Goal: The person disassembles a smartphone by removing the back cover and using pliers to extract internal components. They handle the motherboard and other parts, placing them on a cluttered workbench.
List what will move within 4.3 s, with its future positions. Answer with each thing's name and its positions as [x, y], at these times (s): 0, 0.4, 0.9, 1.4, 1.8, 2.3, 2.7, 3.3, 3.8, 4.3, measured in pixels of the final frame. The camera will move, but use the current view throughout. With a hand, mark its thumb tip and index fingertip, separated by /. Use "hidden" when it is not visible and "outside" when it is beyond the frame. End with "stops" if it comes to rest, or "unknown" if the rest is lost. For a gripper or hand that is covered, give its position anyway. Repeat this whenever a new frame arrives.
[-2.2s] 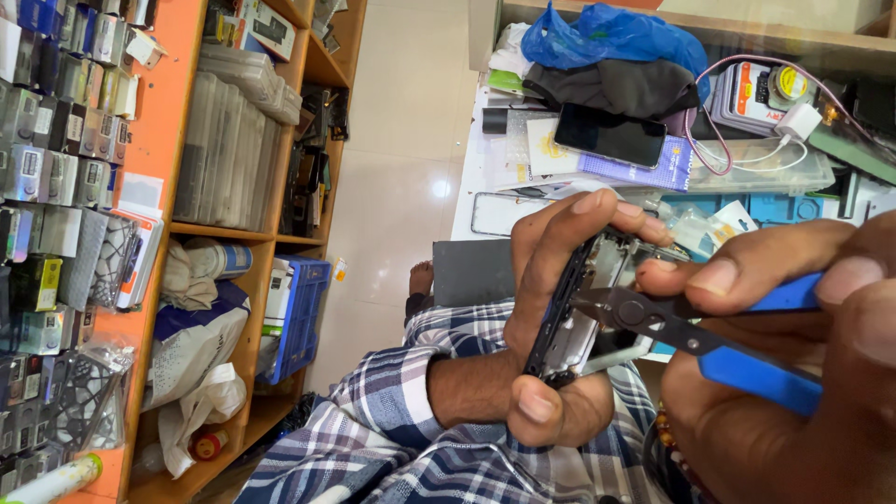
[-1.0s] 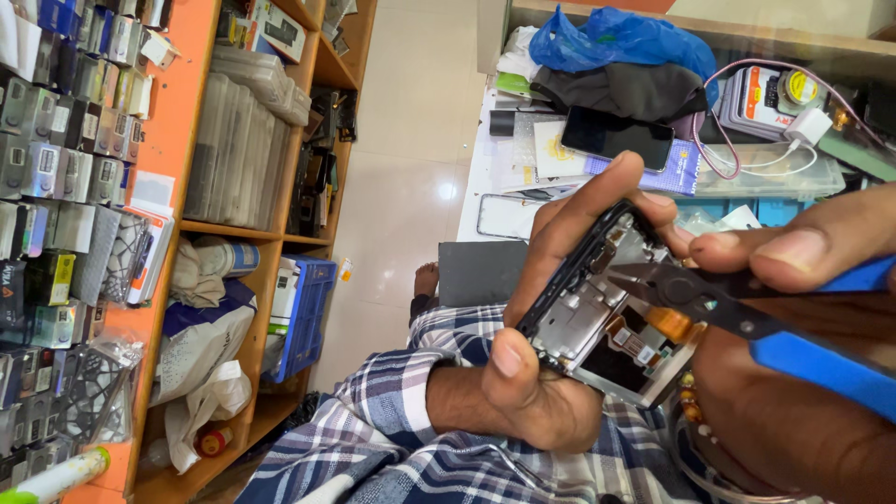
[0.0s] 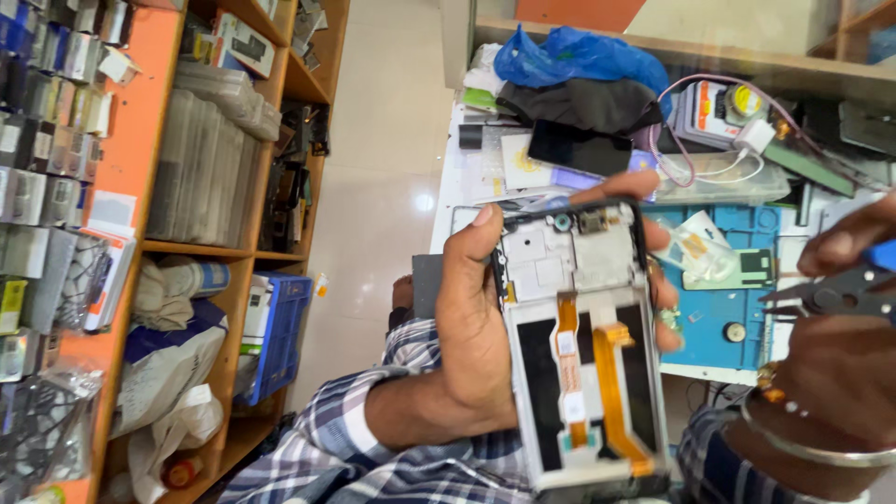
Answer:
opened smartphone frame with orange flex cables: [581, 347] [619, 368] [595, 324] [610, 318] [606, 317] [597, 309] [602, 303] [604, 308] [607, 307] [599, 301]
blue-handled cutting pliers: [857, 291] outside [791, 278] [725, 262] [706, 260] [714, 262] [724, 265] [719, 270] [744, 260] [760, 254]
left hand: [489, 205]/[629, 206] [570, 222]/[715, 288] [552, 192]/[676, 205] [593, 246]/[665, 184] [587, 215]/[651, 175] [553, 213]/[645, 168] [570, 212]/[658, 158] [570, 207]/[658, 169] [564, 209]/[667, 178] [529, 197]/[649, 169]
right hand: [841, 243]/[865, 214] [842, 278]/outside [673, 253]/[835, 144] [641, 227]/[751, 133] [637, 215]/[707, 141] [631, 229]/[728, 132] [635, 218]/[745, 138] [659, 211]/[751, 166] [679, 201]/[771, 168] [695, 202]/[792, 165]

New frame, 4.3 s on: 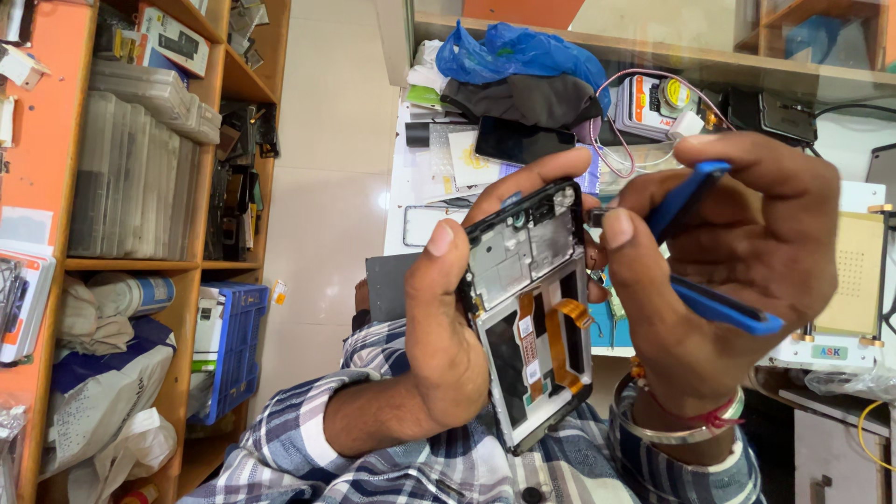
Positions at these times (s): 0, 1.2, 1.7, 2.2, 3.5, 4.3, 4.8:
opened smartphone frame with orange flex cables: [531, 314] [425, 307] [469, 365] [484, 396] [491, 382] stops
blue-handled cutting pliers: [686, 255] hidden [702, 251] [677, 205] [701, 226] [712, 236] [710, 224]
left hand: [447, 207]/[576, 170] [335, 214]/[445, 191] [419, 209]/[533, 251] [474, 220]/[572, 301] [462, 226]/[577, 263] [474, 228]/[572, 280] [476, 228]/[570, 280]
right hand: [622, 204]/[710, 163] [467, 266]/[472, 243] [758, 190]/[680, 132] [835, 171]/[663, 154] [766, 223]/[711, 154] [750, 248]/[699, 180] [834, 241]/[713, 142]

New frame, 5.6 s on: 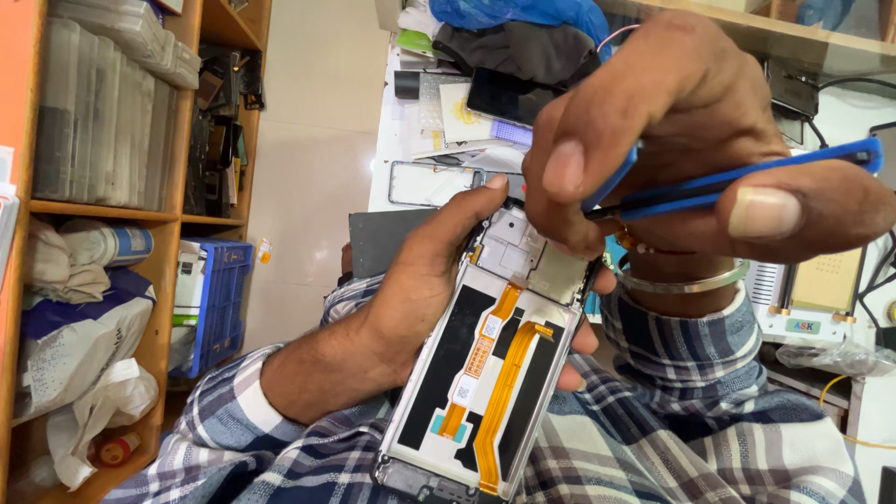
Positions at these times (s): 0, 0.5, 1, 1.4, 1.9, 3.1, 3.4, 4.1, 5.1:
blue-handled cutting pliers: [686, 193] [704, 201] [745, 168] [717, 165] [695, 221] [746, 180] [731, 191] [713, 232] [798, 190]
left hand: [488, 177]/[584, 251] [485, 178]/[591, 234] [481, 173]/[587, 235] [480, 171]/[587, 233] [475, 175]/[570, 234] [474, 169]/[576, 221] [480, 172]/[568, 233] [477, 174]/[584, 239] [469, 167]/[592, 220]
right hand: [753, 203]/[588, 160] [741, 226]/[612, 219] [855, 178]/[757, 103] outside/[712, 85] [725, 244]/[573, 184] [656, 236]/[664, 152] [643, 230]/[660, 95] [561, 211]/[514, 158] [750, 54]/[632, 73]

